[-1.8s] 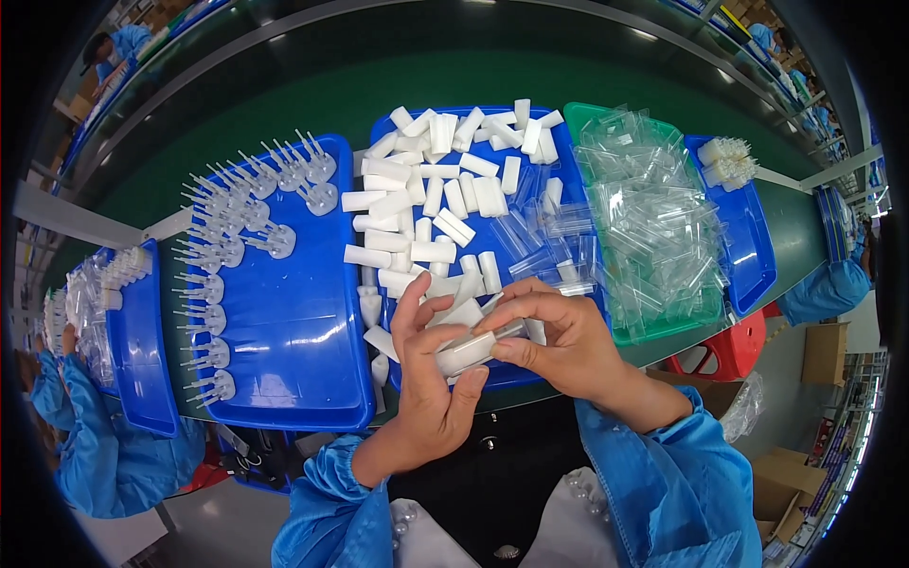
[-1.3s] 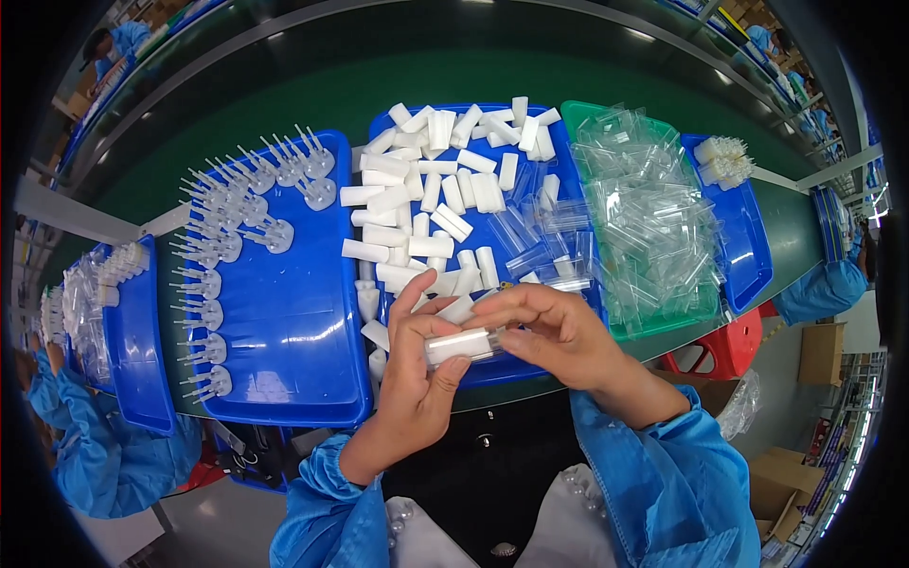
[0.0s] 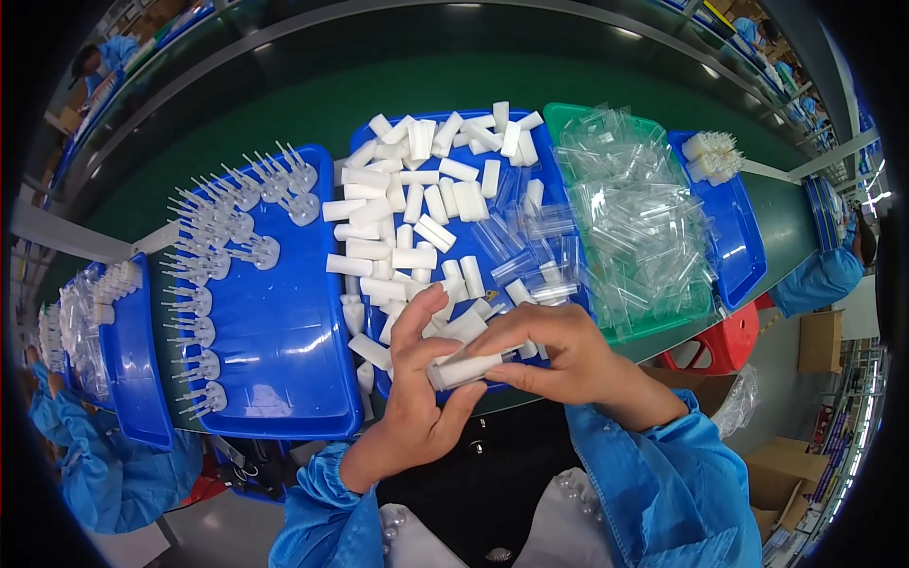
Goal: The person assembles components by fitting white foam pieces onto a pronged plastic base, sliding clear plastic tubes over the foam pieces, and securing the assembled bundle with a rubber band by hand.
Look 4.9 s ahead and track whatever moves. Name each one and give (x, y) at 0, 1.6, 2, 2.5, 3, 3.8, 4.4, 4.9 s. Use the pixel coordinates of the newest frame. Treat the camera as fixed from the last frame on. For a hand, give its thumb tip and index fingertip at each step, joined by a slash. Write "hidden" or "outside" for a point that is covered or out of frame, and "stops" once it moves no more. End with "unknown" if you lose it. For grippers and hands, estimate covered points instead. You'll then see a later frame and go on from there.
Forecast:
pronged plastic base with white foam pieces: (463, 365) (411, 343) (421, 344) (430, 340) (438, 341) (446, 346) (440, 347) (450, 342)
clear plastic tube: hidden hidden hidden (502, 253) (533, 293) (504, 311) (484, 331) (495, 323)
left hand: (478, 377)/(462, 346) (424, 359)/(411, 340) (438, 354)/(419, 331) (441, 354)/(435, 329) (448, 350)/(445, 323) (465, 353)/(457, 328) (459, 343)/(452, 329) (470, 353)/(451, 324)
right hand: (495, 380)/(481, 353) (489, 278)/(485, 250) (522, 272)/(515, 267) (511, 272)/(502, 250) (525, 316)/(516, 257) (503, 315)/(487, 274) (500, 332)/(491, 302) (502, 328)/(497, 307)

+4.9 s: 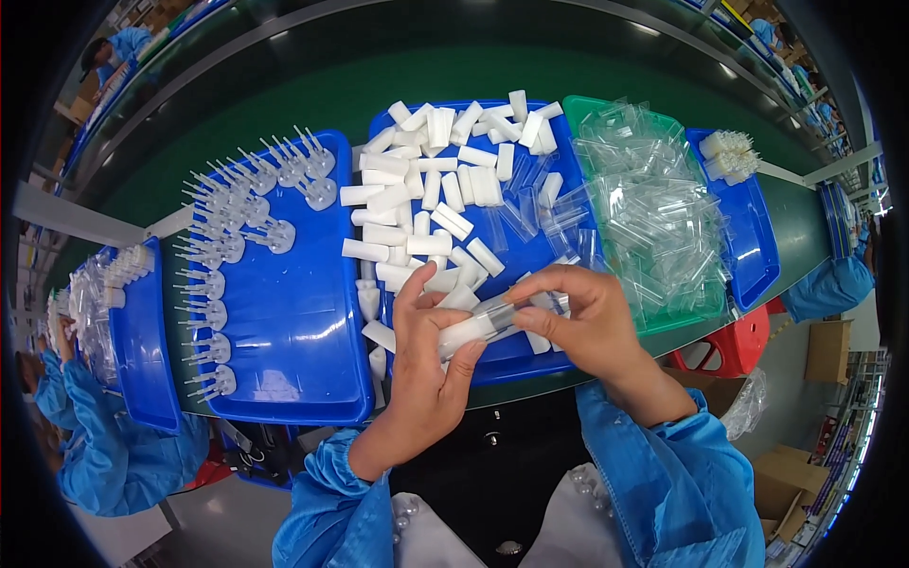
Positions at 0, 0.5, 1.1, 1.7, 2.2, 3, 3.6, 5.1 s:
pronged plastic base with white foam pieces: (463, 332) (472, 340) (475, 361) (430, 334) (445, 328) (434, 323) (456, 326) (469, 322)
clear plastic tube: (508, 314) (484, 349) (478, 374) hidden hidden hidden hidden hidden
clear plastic tube: hidden hidden hidden hidden hidden hidden (547, 285) (523, 305)
left hand: (483, 343)/(464, 314) (490, 360)/(437, 285) (490, 390)/(479, 350) (448, 351)/(427, 339) (459, 346)/(452, 315) (444, 337)/(437, 313) (468, 342)/(462, 312) (486, 337)/(475, 313)
right hand: (515, 319)/(511, 298) (488, 356)/(483, 332) (500, 403)/(496, 376) (497, 273)/(493, 260) (519, 276)/(507, 260) (508, 256)/(495, 232) (546, 300)/(536, 247) (528, 316)/(527, 275)

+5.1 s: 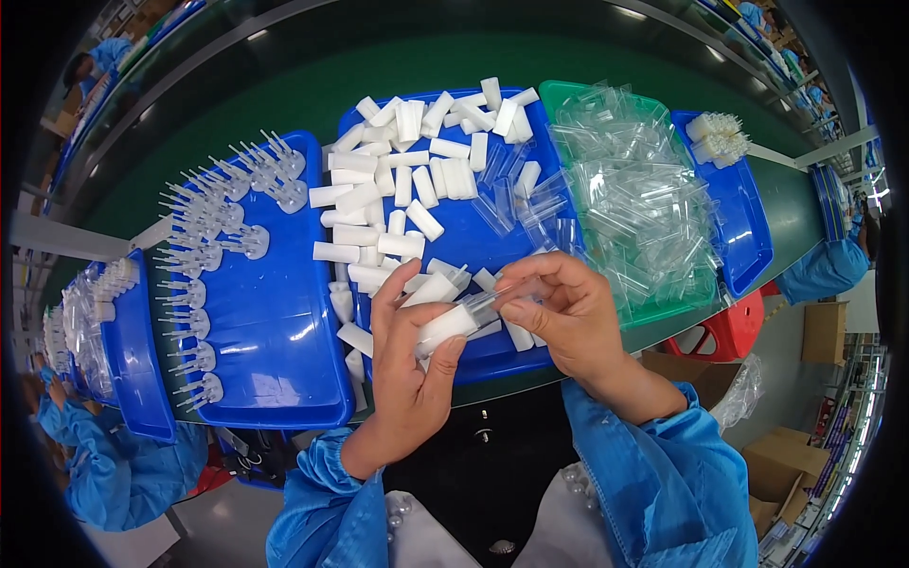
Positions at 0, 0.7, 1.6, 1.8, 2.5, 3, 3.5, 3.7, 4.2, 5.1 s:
pronged plastic base with white foam pieces: (445, 321) (444, 322) (456, 330) (457, 327) (464, 340) (461, 371) (455, 347) (456, 349) (464, 355) (429, 347)
clear plastic tube: (500, 301) (505, 304) (510, 313) (512, 312) (476, 350) (462, 381) hidden hidden hidden hidden
left hand: (462, 335)/(450, 310) (465, 328)/(454, 313) (474, 342)/(463, 319) (474, 340)/(463, 318) (495, 359)/(454, 303) (476, 388)/(468, 350) (474, 368)/(459, 345) (471, 366)/(459, 342) (478, 375)/(460, 339) (460, 369)/(422, 347)
right hand: (505, 312)/(503, 269) (505, 315)/(507, 283) (515, 327)/(512, 287) (510, 323)/(511, 291) (482, 350)/(477, 327) (487, 406)/(483, 390) (478, 381)/(483, 346) (467, 378)/(474, 340) (498, 365)/(491, 355) (501, 305)/(498, 273)

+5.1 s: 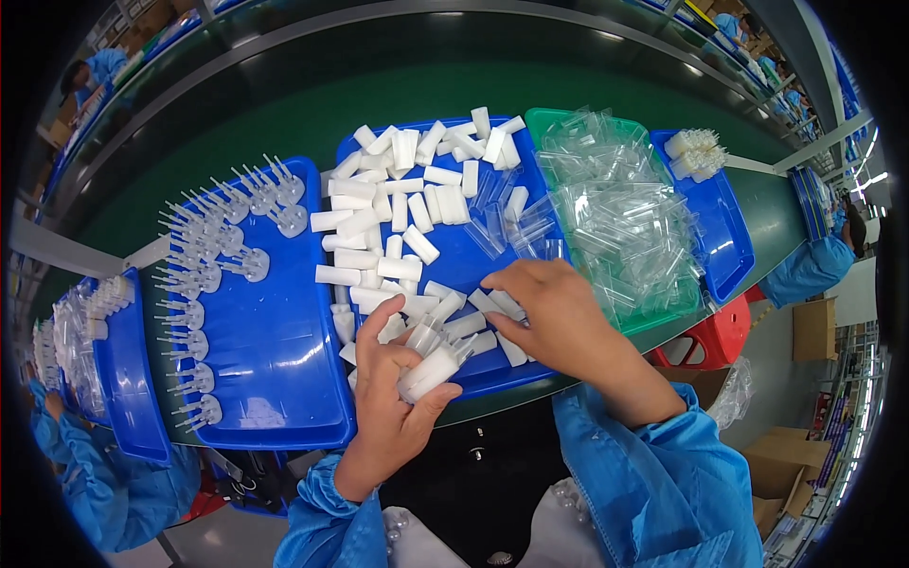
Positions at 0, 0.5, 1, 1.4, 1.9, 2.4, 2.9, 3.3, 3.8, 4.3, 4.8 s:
pronged plastic base with white foam pieces: (429, 365) (425, 353) (407, 347) (418, 347) (433, 348) (436, 345) (434, 348) (439, 352) (444, 349) (446, 351) (431, 354)
clear plastic tube: hidden hidden (465, 264) (512, 321) (494, 316) (493, 318) (487, 329) (488, 327) (491, 322) (488, 336) (445, 367)
left hand: (460, 385)/(422, 365) (446, 366)/(428, 346) (429, 362)/(418, 336) (439, 363)/(429, 332) (452, 362)/(442, 335) (455, 356)/(444, 327) (450, 350)/(443, 329) (452, 351)/(448, 344) (461, 363)/(451, 339) (467, 367)/(452, 346) (359, 445)/(360, 305)
right hand: (495, 323)/(491, 293) (481, 242)/(481, 222) (485, 266)/(474, 249) (505, 336)/(493, 317) (502, 325)/(487, 276) (502, 328)/(487, 284) (495, 343)/(485, 297) (497, 339)/(488, 299) (501, 329)/(490, 299) (493, 350)/(492, 321) (470, 374)/(466, 345)

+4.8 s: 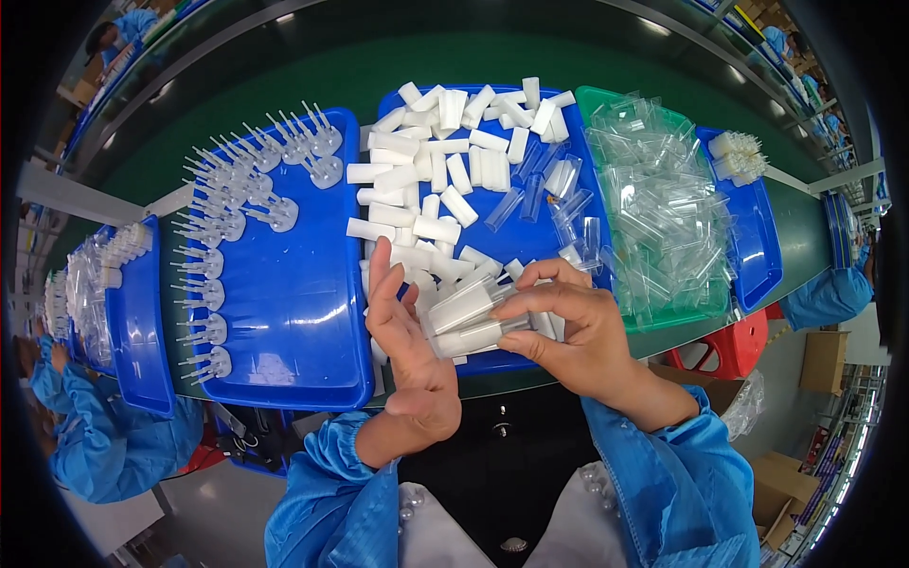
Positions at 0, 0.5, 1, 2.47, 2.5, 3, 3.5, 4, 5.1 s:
pronged plastic base with white foam pieces: (464, 321) (472, 323) (507, 327) (522, 316) (523, 319) (518, 325) (507, 328) (484, 367) (490, 364)
left hand: (379, 412)/(394, 262) (401, 440)/(392, 268) (475, 328)/(499, 276) (514, 352)/(403, 270) (517, 358)/(399, 264) (518, 353)/(435, 267) (513, 358)/(463, 259) (530, 408)/(523, 342) (521, 386)/(511, 360)
right hand: (501, 347)/(501, 316) (486, 356)/(487, 323) (516, 366)/(519, 273) (555, 345)/(546, 285) (559, 346)/(551, 292) (546, 355)/(533, 317) (512, 376)/(508, 280) (494, 402)/(473, 358) (634, 165)/(629, 129)

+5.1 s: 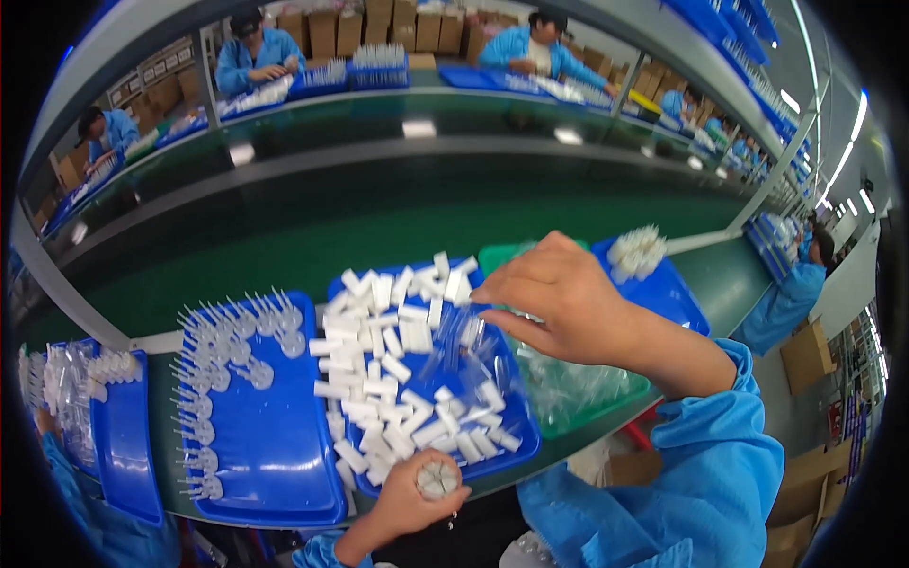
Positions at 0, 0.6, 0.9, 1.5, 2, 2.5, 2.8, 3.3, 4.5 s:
pronged plastic base with white foam pieces: (438, 480) (464, 477) (467, 476) (469, 475) (473, 474) (432, 467) (421, 468) (442, 463) (427, 457)
yellow rubber band: hidden hidden hidden hidden (433, 399) (452, 441) (460, 456) (448, 439) (427, 468)
bunch of yellow rubber bands: hidden hidden hidden outside (436, 396) (428, 381) stops
left hand: (467, 493)/(454, 475) (487, 492)/(476, 470) (488, 493)/(480, 468) (491, 494)/(481, 467) (492, 491)/(484, 465) (468, 479)/(450, 454) (460, 481)/(444, 462) (468, 477)/(397, 397) (450, 465)/(424, 408)
right hand: (499, 318)/(487, 297) outside outside unknown

